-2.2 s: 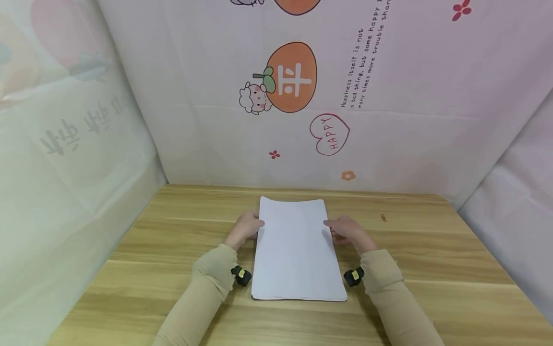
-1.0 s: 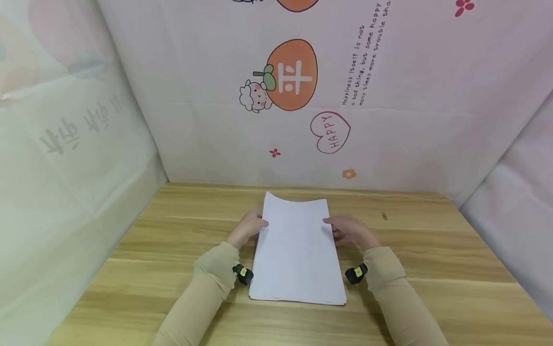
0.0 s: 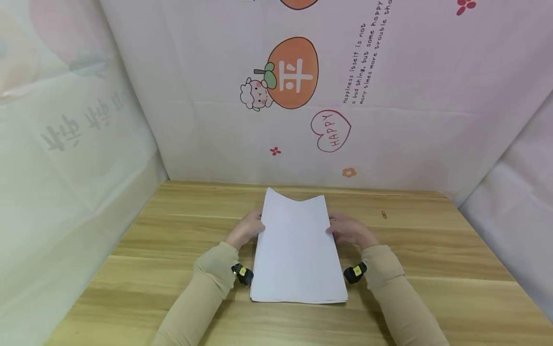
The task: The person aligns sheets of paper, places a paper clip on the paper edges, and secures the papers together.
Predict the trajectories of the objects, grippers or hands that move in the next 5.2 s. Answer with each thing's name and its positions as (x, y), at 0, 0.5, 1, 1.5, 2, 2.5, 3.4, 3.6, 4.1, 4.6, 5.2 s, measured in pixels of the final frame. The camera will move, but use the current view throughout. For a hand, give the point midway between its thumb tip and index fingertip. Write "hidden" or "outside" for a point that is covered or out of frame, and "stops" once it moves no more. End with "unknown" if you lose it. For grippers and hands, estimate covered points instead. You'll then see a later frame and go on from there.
stack of white paper sheets: (297, 248) (296, 246) (296, 242) (297, 237) (298, 233) (297, 229) (297, 221) (297, 219) (296, 215) (296, 209) (298, 203)
left hand: (270, 221) (268, 221) (267, 218) (269, 213) (271, 210) (271, 206) (272, 197) (271, 196) (269, 192) (268, 188) (269, 184)
right hand: (330, 225) (331, 224) (330, 221) (331, 216) (333, 214) (333, 210) (335, 200) (336, 200) (334, 195) (334, 191) (336, 186)

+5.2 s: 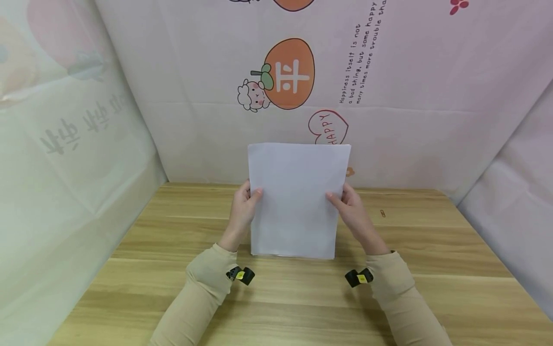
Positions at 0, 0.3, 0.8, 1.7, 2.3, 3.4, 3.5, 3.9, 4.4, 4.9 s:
stack of white paper sheets: (296, 203) (297, 200) (299, 196) (298, 196) (299, 195) stops
left hand: (267, 185) (268, 183) (269, 182) (269, 182) (270, 182) (270, 198) (271, 200) (270, 206) stops
right hand: (334, 185) (335, 183) (336, 182) (335, 183) (336, 182) (332, 198) (331, 202) (330, 206) stops

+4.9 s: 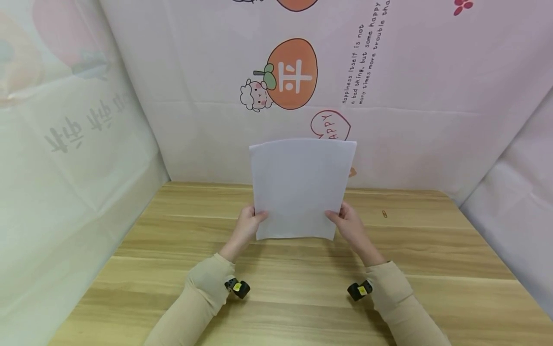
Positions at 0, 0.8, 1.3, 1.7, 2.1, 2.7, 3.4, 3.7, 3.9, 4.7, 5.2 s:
left hand: (273, 208) (272, 213) (271, 218) (272, 218) (273, 219) (274, 220) (275, 213) (275, 211) (276, 211) (278, 201) (279, 198)
right hand: (332, 206) (330, 215) (330, 218) (331, 220) (332, 220) (333, 221) (334, 215) (335, 213) (335, 214) (335, 204) (336, 200)

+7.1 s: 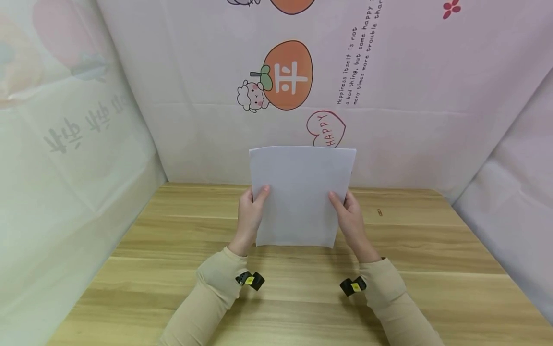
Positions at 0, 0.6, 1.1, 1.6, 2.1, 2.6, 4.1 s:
left hand: (274, 186) (272, 185) (269, 182) (267, 178) (267, 180) (266, 175) (268, 170)
right hand: (337, 189) (337, 186) (340, 181) (341, 179) (342, 179) (344, 173) (346, 169)

